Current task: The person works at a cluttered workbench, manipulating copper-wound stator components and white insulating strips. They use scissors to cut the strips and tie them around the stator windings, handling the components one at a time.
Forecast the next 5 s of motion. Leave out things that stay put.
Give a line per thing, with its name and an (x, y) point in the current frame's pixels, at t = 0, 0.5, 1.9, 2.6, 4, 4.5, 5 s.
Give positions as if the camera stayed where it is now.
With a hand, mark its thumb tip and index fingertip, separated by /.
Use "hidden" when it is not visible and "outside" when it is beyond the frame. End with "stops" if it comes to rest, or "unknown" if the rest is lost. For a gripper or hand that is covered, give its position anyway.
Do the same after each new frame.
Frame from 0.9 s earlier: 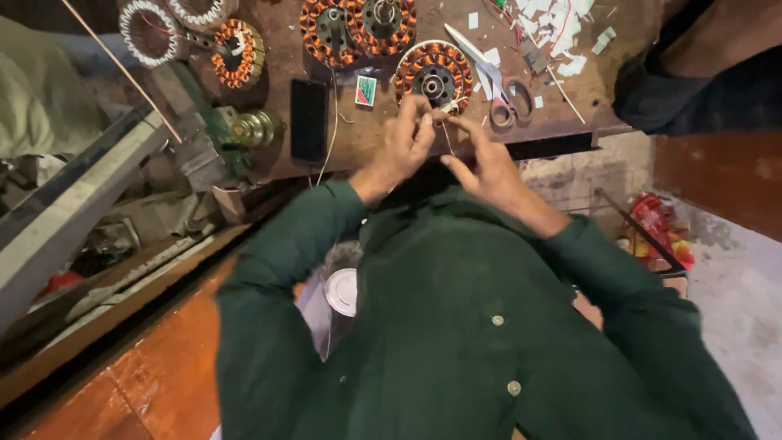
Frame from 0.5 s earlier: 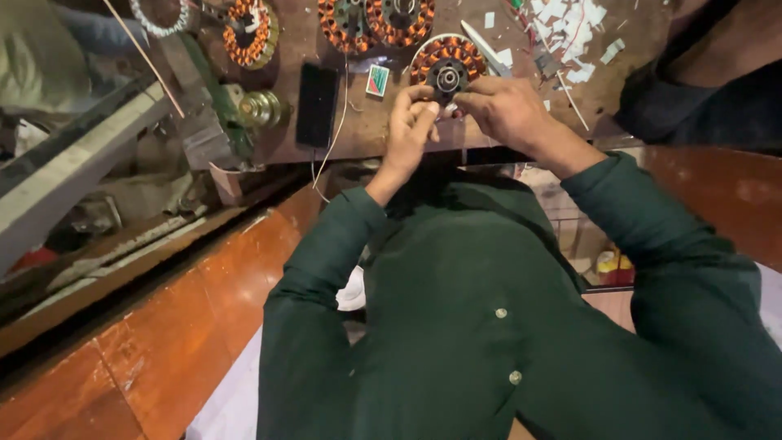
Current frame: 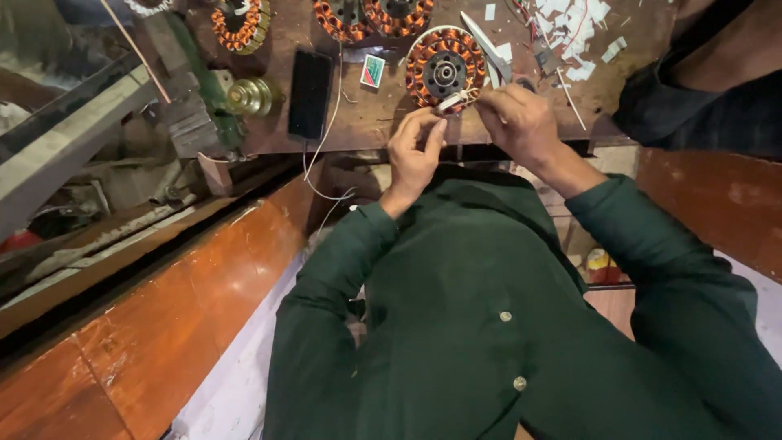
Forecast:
large metal scissors: (491, 55) (491, 55) (491, 55) (491, 55) (491, 55) (507, 71) (501, 150)
white tying string: (468, 97) (462, 98) (451, 108) (449, 102) (450, 123) (454, 98) (454, 98)
left hand: (443, 122)/(438, 112) (450, 100)/(456, 116) (447, 133)/(441, 131) (438, 93)/(436, 91) (434, 104)/(433, 104) (430, 127)/(425, 101) (421, 97)/(416, 95)
right hand: (480, 103)/(482, 97) (463, 114)/(464, 112) (470, 75)/(472, 74) (467, 121)/(465, 107) (481, 175)/(476, 162) (515, 108)/(527, 55) (535, 199)/(500, 160)

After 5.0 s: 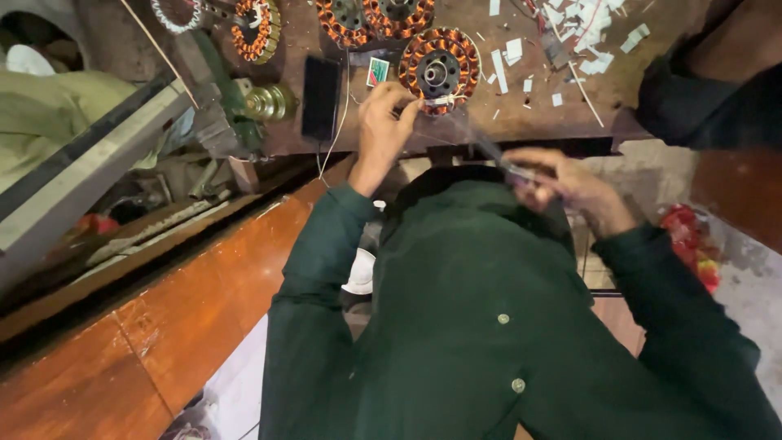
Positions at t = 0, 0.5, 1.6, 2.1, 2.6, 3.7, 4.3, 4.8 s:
copper-wound stator with lead wires: (439, 70) (441, 69) (439, 66) (437, 66) (438, 67) (438, 68) (441, 64) (450, 50)
large metal scissors: (495, 153) (449, 119) (511, 72) stops
left hand: (418, 100)/(412, 97) (429, 119)/(422, 105) (392, 99)/(396, 88) (415, 100)/(421, 89) (412, 112)/(417, 98) (435, 125)/(444, 105) (422, 87)/(432, 91) (427, 115)/(424, 102)
right hand: (536, 202)/(505, 160) (482, 123)/(464, 145) (419, 111)/(416, 94) (436, 105)/(439, 93) (433, 117)/(429, 107) (448, 130)/(453, 121) (441, 109)/(415, 76) (409, 120)/(408, 89)

